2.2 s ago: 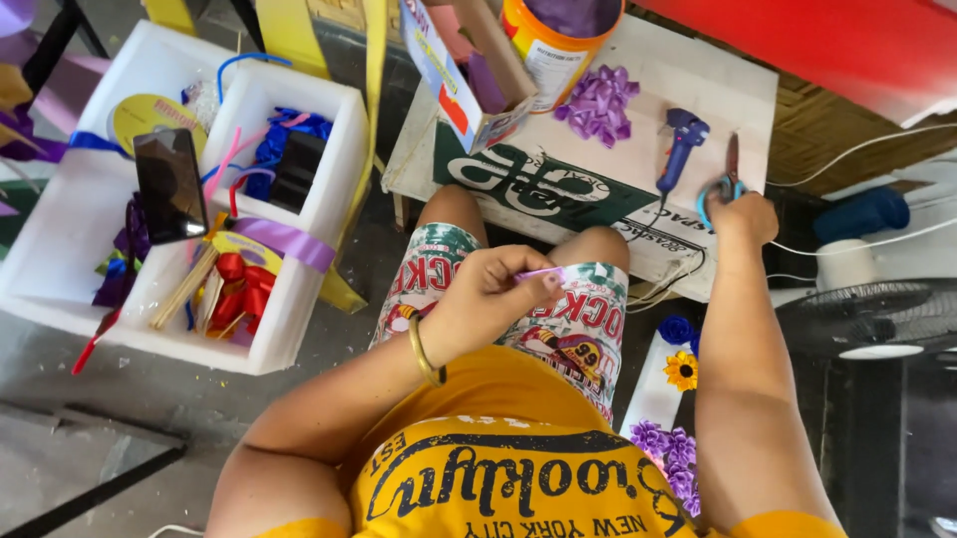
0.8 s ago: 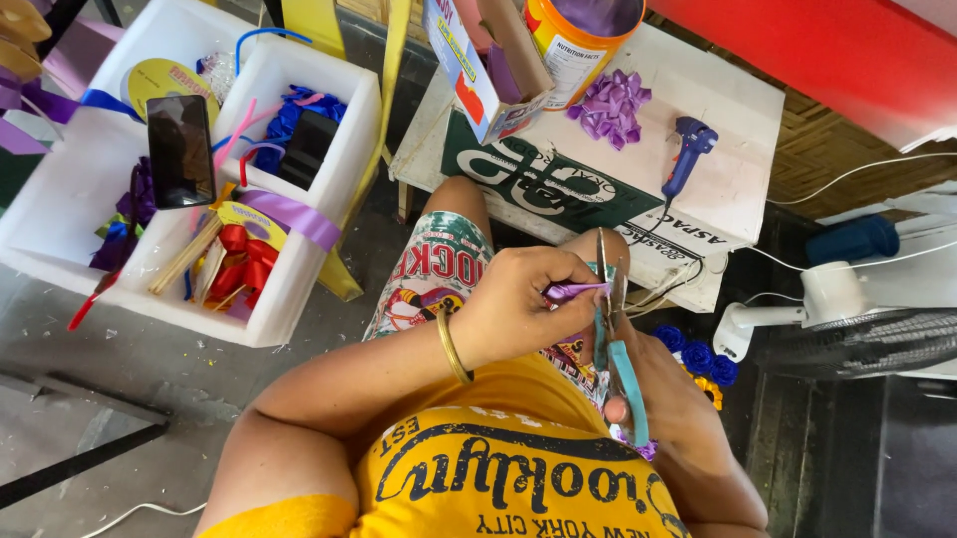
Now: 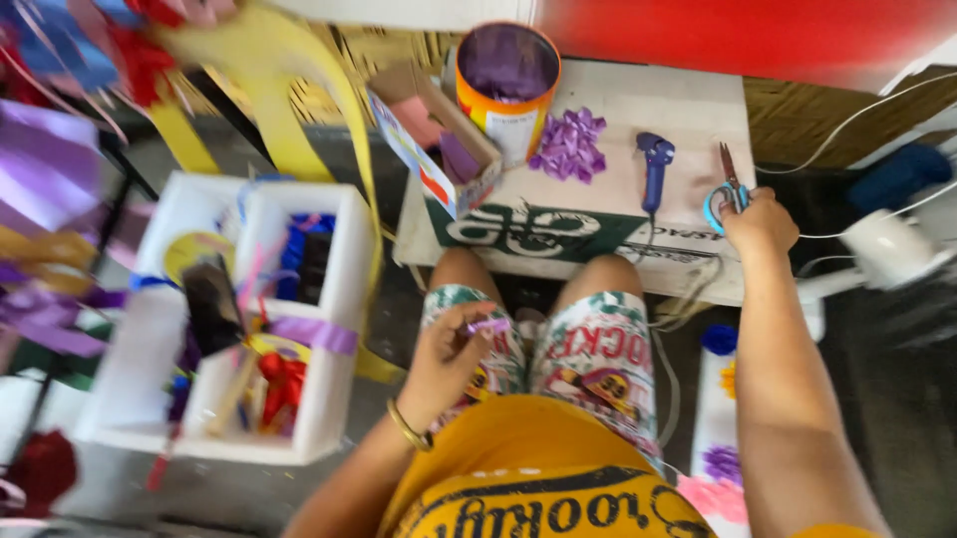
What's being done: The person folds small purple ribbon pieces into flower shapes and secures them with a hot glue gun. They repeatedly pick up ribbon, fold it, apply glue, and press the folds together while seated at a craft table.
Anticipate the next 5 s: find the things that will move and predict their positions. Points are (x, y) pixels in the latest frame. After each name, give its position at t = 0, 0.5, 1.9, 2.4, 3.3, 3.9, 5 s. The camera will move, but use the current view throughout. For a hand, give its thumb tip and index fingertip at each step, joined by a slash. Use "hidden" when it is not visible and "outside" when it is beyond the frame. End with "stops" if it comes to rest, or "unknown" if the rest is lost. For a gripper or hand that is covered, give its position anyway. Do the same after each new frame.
blue-handled scissors: (731, 191) (753, 176) stops
small purple ribbon piece: (487, 324) (509, 338) hidden hidden hidden hidden hidden
small purple ribbon piece: hidden hidden hidden hidden (571, 262) (579, 311) (595, 303)
left hand: (483, 330)/(493, 309) (510, 338)/(516, 335) (448, 146)/(440, 149) (447, 150)/(444, 138) (562, 253)/(572, 231) (564, 292)/(565, 302) (576, 294)/(583, 298)
right hand: (724, 202)/(752, 201) (593, 286)/(584, 290) (586, 333)/(637, 296) (614, 314)/(644, 294) (608, 293)/(615, 234) (614, 296)/(591, 298) (596, 293)/(594, 299)

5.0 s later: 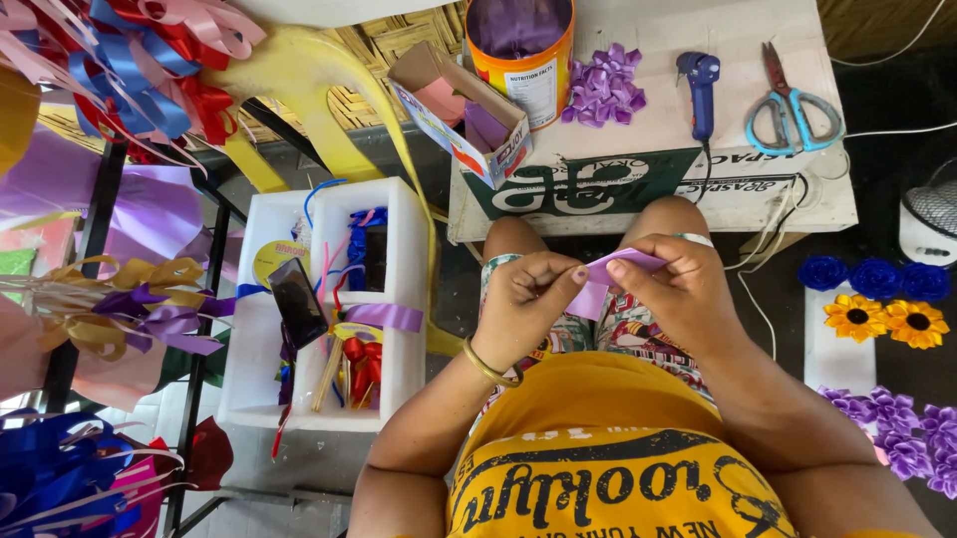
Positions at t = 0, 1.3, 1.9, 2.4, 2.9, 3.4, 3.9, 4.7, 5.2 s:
dark blue hot glue gun: (700, 91) (700, 91) (700, 91) (700, 91) (700, 91) (700, 91) (700, 91) (700, 91) (699, 63)
small purple ribbon piece: (604, 276) (587, 282) (593, 287) (592, 305) (593, 310) (602, 333) (593, 261) (567, 265) (563, 263)
left hand: (583, 271)/(591, 274) (572, 257)/(585, 251) (573, 271)/(589, 264) (582, 284)/(587, 279) (585, 281)/(588, 282) (583, 328)/(587, 318) (579, 280)/(576, 297) (554, 274)/(555, 268) (548, 270)/(549, 267)
right hand: (603, 267)/(604, 273) (604, 283)/(598, 245) (597, 274)/(597, 271) (592, 289)/(595, 290) (593, 293)/(594, 288) (596, 325)/(598, 322) (591, 283)/(607, 299) (698, 141)/(707, 143) (689, 83)/(707, 85)

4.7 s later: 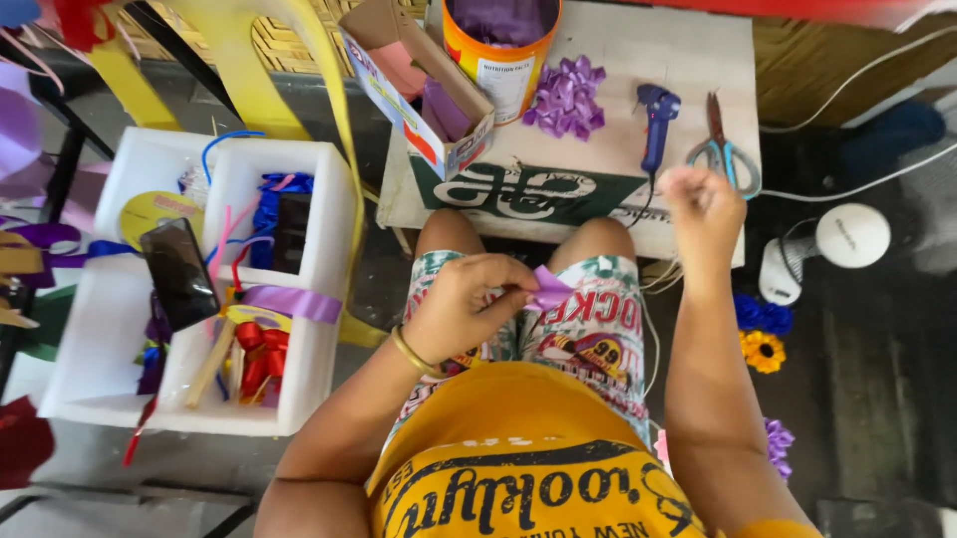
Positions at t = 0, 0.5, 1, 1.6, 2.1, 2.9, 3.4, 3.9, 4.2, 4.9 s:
dark blue hot glue gun: (656, 124) (670, 103) (690, 329) (668, 325) (673, 325) (732, 203) (664, 107) (614, 154) stops
left hand: (533, 295)/(536, 289) (532, 291)/(537, 289) (529, 297)/(534, 291) (521, 299)/(526, 298) (511, 295)/(525, 286) (516, 300)/(520, 298) (526, 290)/(499, 240) (544, 288)/(527, 242) (550, 299)/(544, 260) (535, 284)/(534, 279)
right hand: (662, 178)/(669, 182) (651, 118)/(664, 124) (672, 343)/(688, 305) (647, 341)/(675, 308) (656, 342)/(681, 305) (723, 212)/(730, 212) (650, 109)/(679, 115) (582, 288)/(577, 238) (553, 294)/(564, 284) (542, 305)/(544, 249)

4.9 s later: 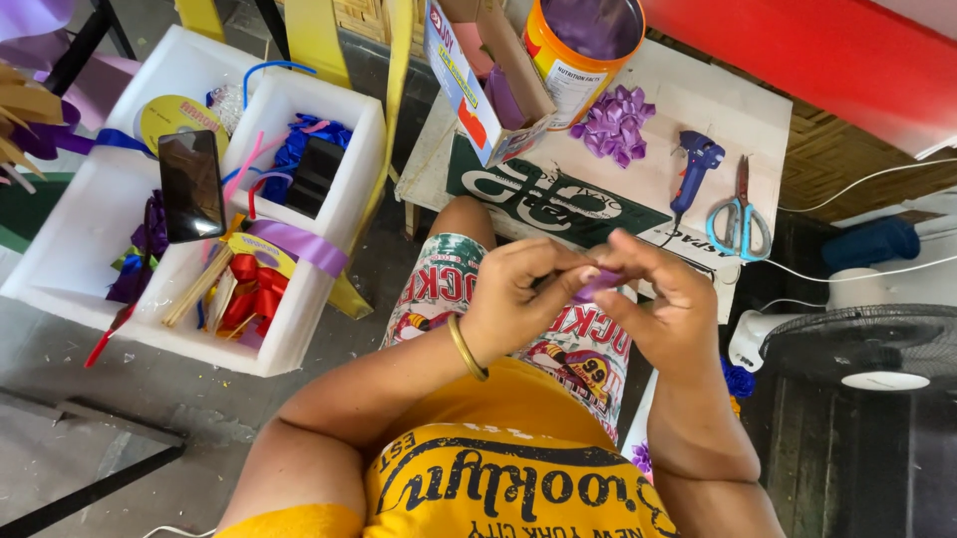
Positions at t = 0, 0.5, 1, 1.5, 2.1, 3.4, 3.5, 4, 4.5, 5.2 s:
dark blue hot glue gun: (697, 167) (697, 167) (695, 165) (737, 205) (681, 298) (699, 166) stops
small purple ribbon piece: (598, 282) (579, 273) (561, 255) (559, 242) (568, 241) (571, 263) (571, 264) (589, 277) (595, 288) (596, 292)
left hand: (592, 269)/(592, 264) (575, 273)/(577, 277) (550, 245)/(560, 259) (553, 238)/(561, 253) (562, 235)/(571, 240) (561, 259)/(569, 262) (563, 261)/(570, 266) (579, 274)/(587, 277) (589, 294)/(599, 298) (587, 295)/(592, 284)
right hand: (587, 293)/(604, 239) (601, 288)/(593, 282) (680, 165)/(746, 160) (721, 219)/(713, 199) (660, 312)/(675, 306) (678, 169)/(718, 158) (701, 170)/(743, 156) (603, 310)/(607, 305) (614, 302)/(619, 299) (615, 308)/(610, 275)

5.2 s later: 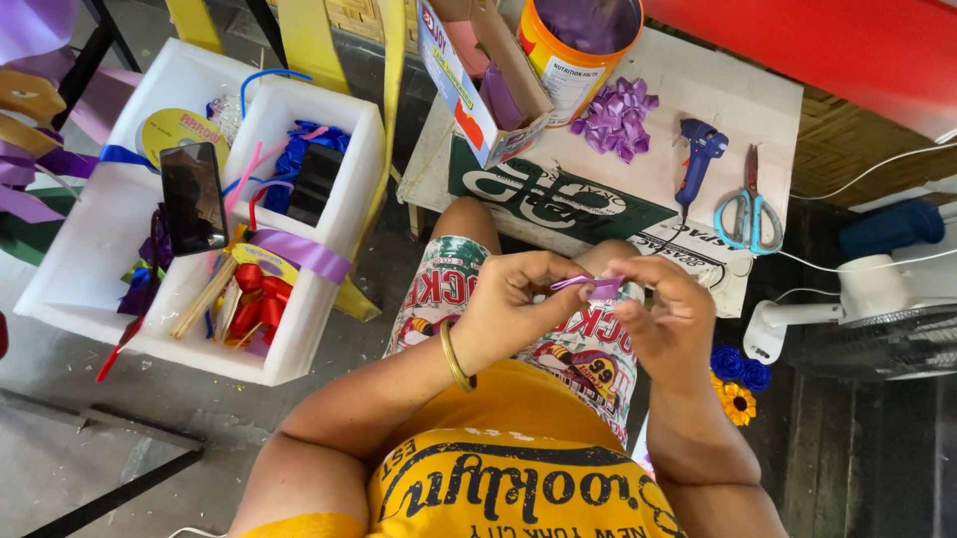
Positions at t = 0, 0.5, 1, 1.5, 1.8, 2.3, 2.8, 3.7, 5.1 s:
dark blue hot glue gun: (698, 157) (698, 157) (699, 153) (744, 238) (701, 318) (692, 322) (690, 319) (713, 155) (704, 157)
small purple ribbon piece: (595, 287) (589, 280) (576, 275) (566, 262) (569, 267) (571, 269) (570, 272) (562, 277) (570, 307)
left hand: (586, 290)/(591, 278) (581, 281)/(585, 273) (571, 276)/(574, 279) (562, 265)/(562, 266) (562, 272)/(563, 270) (567, 274)/(569, 269) (566, 278)/(568, 272) (561, 282)/(563, 269) (579, 307)/(594, 305)
right hand: (615, 302)/(611, 268) (663, 262)/(638, 276) (678, 153)/(697, 179) (723, 256)/(725, 241) (685, 343)/(697, 311) (677, 343)/(691, 325) (676, 340)/(692, 325) (696, 163)/(705, 169) (584, 316)/(585, 315)

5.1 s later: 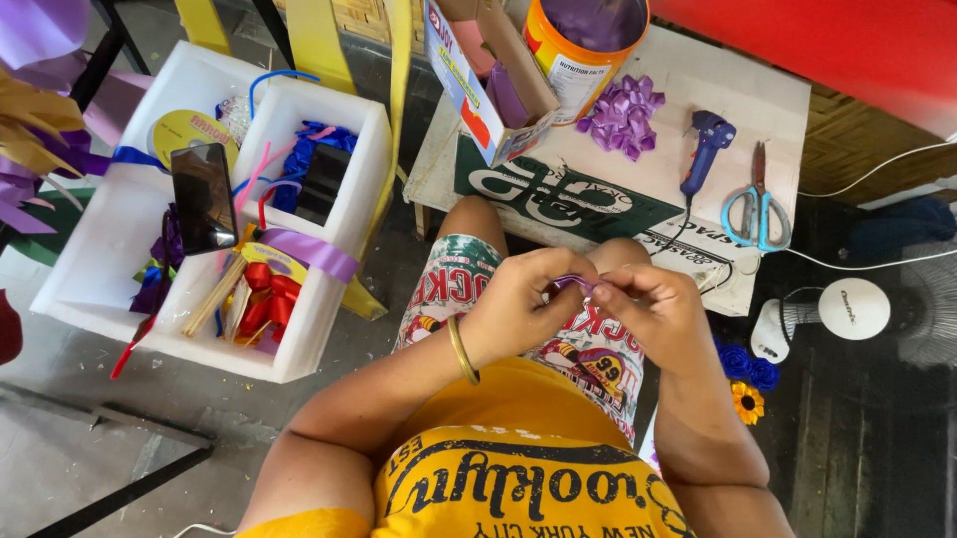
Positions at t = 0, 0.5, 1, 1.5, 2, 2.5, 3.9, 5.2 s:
left hand: (585, 283)/(599, 279) (585, 274)/(591, 277) (577, 265)/(580, 281) (579, 266)/(562, 295) (586, 296)/(582, 277) (584, 283)/(582, 288) (583, 301)/(579, 305) (581, 266)/(577, 275)
right hand: (589, 294)/(590, 293) (599, 284)/(604, 301) (606, 281)/(607, 298) (597, 282)/(602, 303) (584, 288)/(581, 303) (582, 292)/(576, 301) (575, 304)/(584, 319) (557, 304)/(557, 303)

